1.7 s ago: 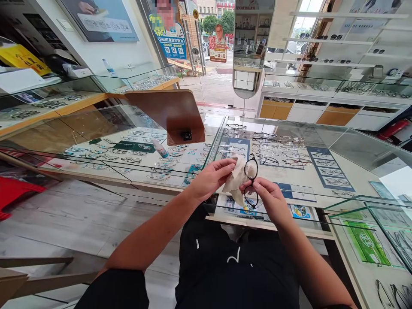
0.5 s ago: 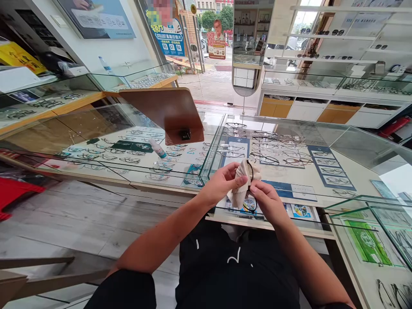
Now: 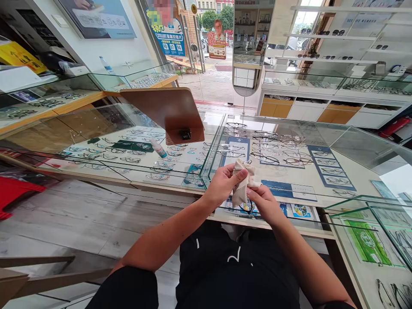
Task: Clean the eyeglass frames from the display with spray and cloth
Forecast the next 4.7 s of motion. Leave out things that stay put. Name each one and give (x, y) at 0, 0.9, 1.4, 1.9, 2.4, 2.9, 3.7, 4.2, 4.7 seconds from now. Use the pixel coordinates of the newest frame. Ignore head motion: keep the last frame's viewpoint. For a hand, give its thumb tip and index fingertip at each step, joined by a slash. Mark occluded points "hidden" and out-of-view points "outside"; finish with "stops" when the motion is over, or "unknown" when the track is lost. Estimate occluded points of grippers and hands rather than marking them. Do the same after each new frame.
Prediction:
black round eyeglasses: (248, 191) (251, 187) (255, 182) (257, 173) (258, 169) (260, 169) (257, 171) stops
beige cleaning cloth: (243, 182) (246, 182) (237, 178) (246, 200) (249, 196) (249, 195) (247, 196) (249, 194) (250, 192)
left hand: (249, 171)/(250, 174) (251, 178)/(250, 175) (233, 162)/(239, 171) (249, 181)/(250, 191) (258, 183)/(258, 178) (256, 180)/(257, 176) (250, 175)/(252, 180) (252, 178)/(255, 178) (253, 182)/(256, 179)
right hand: (245, 190)/(235, 195) (250, 188)/(244, 196) (258, 183)/(250, 189) (260, 175)/(251, 177) (256, 177)/(248, 172) (256, 178)/(247, 174) (256, 181)/(246, 190) (260, 177)/(247, 172) (260, 177)/(246, 172)

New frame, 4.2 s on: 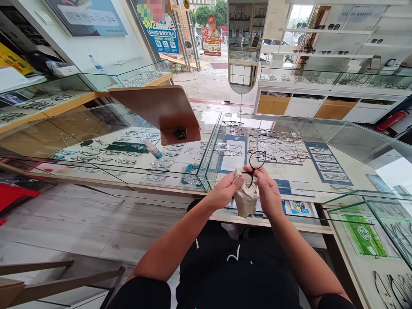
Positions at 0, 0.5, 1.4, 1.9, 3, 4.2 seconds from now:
black round eyeglasses: (254, 168) (252, 167) (261, 169) (261, 168) (262, 173) (253, 187)
beige cleaning cloth: (245, 194) (246, 192) (246, 191) (241, 171) (189, 145) (187, 159)
left hand: (249, 177)/(252, 177) (250, 181)/(253, 178) (246, 177)/(253, 176) (248, 181)/(251, 173) (195, 143)/(184, 139) (246, 194)/(242, 168)
right hand: (256, 175)/(244, 170) (256, 176)/(243, 171) (263, 172)/(254, 173) (260, 171)/(255, 176) (263, 173)/(259, 177) (254, 183)/(252, 194)

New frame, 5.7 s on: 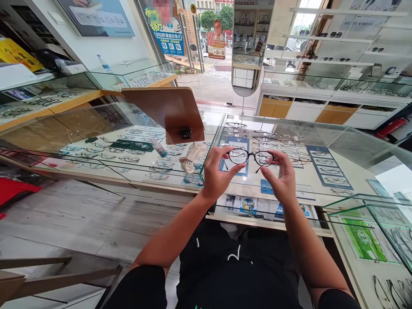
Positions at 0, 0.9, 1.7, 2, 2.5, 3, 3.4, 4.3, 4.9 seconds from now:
black round eyeglasses: (250, 157) (252, 158) (252, 158) (253, 158) (255, 156) (252, 156) (255, 157) (251, 174) (266, 163)
left hand: (246, 165)/(234, 149) (246, 164)/(236, 149) (246, 165)/(236, 150) (248, 166)/(237, 151) (250, 164)/(239, 149) (244, 163)/(236, 148) (249, 165)/(238, 149) (246, 183)/(241, 167) (238, 174)/(238, 166)
right hand: (261, 167)/(267, 153) (263, 168)/(270, 154) (263, 168)/(269, 153) (264, 168)/(269, 153) (266, 166)/(270, 152) (263, 167)/(270, 153) (266, 168)/(271, 153) (256, 177)/(253, 176) (270, 167)/(269, 167)

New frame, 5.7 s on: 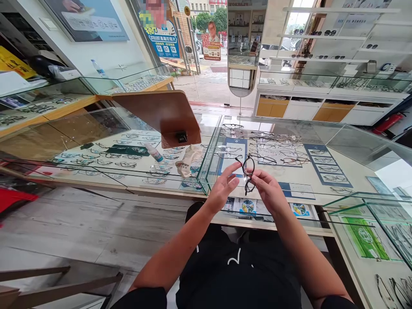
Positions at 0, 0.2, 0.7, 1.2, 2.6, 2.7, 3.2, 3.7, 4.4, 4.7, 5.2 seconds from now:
black round eyeglasses: (248, 174) (247, 174) (241, 165) (242, 149) (236, 128) stops
thin gray-framed eyeglasses: (233, 127) (233, 127) (233, 127) (233, 127) hidden hidden (242, 126) (248, 144) (248, 153) (252, 154) (253, 153)
left hand: (238, 179)/(242, 165) (239, 179)/(241, 166) (244, 176)/(245, 176) (240, 154)/(236, 156) (233, 135)/(231, 132) (233, 135)/(232, 130) (237, 127)/(235, 127) (248, 144)/(245, 146) (247, 154)/(245, 155) (250, 157)/(248, 158) (249, 156)/(248, 158)
right hand: (252, 177)/(253, 179) (250, 176)/(250, 177) (246, 177)/(245, 176) (265, 175)/(263, 171) (285, 168)/(285, 167) (285, 169)/(285, 168) (287, 172)/(288, 169) (263, 162)/(263, 156) (257, 159)/(257, 157) (253, 158)/(255, 161) (254, 158)/(257, 162)

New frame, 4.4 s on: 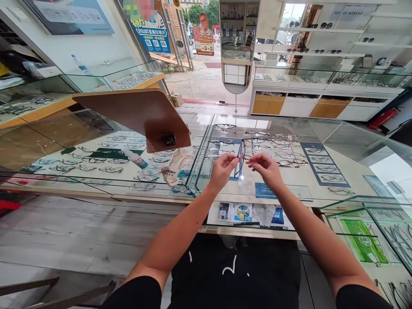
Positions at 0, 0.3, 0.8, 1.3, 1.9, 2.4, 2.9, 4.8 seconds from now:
thin gray-framed eyeglasses: (241, 158) (245, 159) (246, 158) (248, 157) (245, 156) (241, 157) (220, 148) (256, 159)
left hand: (239, 159)/(237, 160) (243, 163)/(242, 163) (242, 162)/(241, 163) (241, 162)/(241, 163) (241, 162)/(240, 162) (237, 159)/(236, 159) (222, 151)/(221, 151) (149, 149)/(143, 150)
right hand: (250, 164)/(251, 162) (246, 165)/(249, 166) (247, 164)/(251, 167) (270, 150)/(270, 151) (254, 163)/(252, 158) (251, 165)/(248, 160) (250, 166)/(249, 168) (254, 165)/(248, 160)

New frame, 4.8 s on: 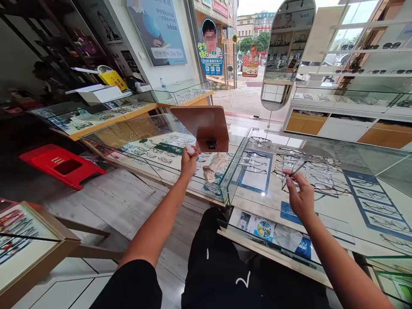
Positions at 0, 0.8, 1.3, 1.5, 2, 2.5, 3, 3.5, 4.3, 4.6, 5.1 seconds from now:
beige cleaning cloth: (216, 167) (216, 167) (216, 167) (216, 167) (216, 167) (216, 167) (216, 167) (217, 165) (223, 163) (249, 174) (258, 182)
thin gray-framed eyeglasses: (293, 173) (293, 172) (283, 178) (283, 178) (298, 171) (294, 171) (293, 173) (292, 173) (287, 175) (285, 178) (287, 180)
small spray bottle: (191, 151) (266, 163) (272, 173) (272, 174) (279, 180) (204, 148) (190, 153) (195, 153) stops
left hand: (201, 148)/(196, 147) (257, 144)/(262, 171) (275, 163)/(268, 181) (275, 164)/(267, 182) (286, 177)/(271, 188) (209, 151)/(207, 148) (195, 155)/(192, 151) (220, 168)/(216, 164) (227, 152)/(221, 153) (251, 171)/(249, 156) (261, 181)/(262, 168)
right hand: (288, 178)/(282, 173) (291, 177)/(281, 176) (281, 180)/(271, 186) (281, 181)/(271, 187) (298, 174)/(286, 173) (295, 177)/(285, 174) (294, 178)/(283, 176) (292, 178)/(282, 176) (289, 179)/(278, 178) (286, 182)/(274, 182) (285, 182)/(274, 184)

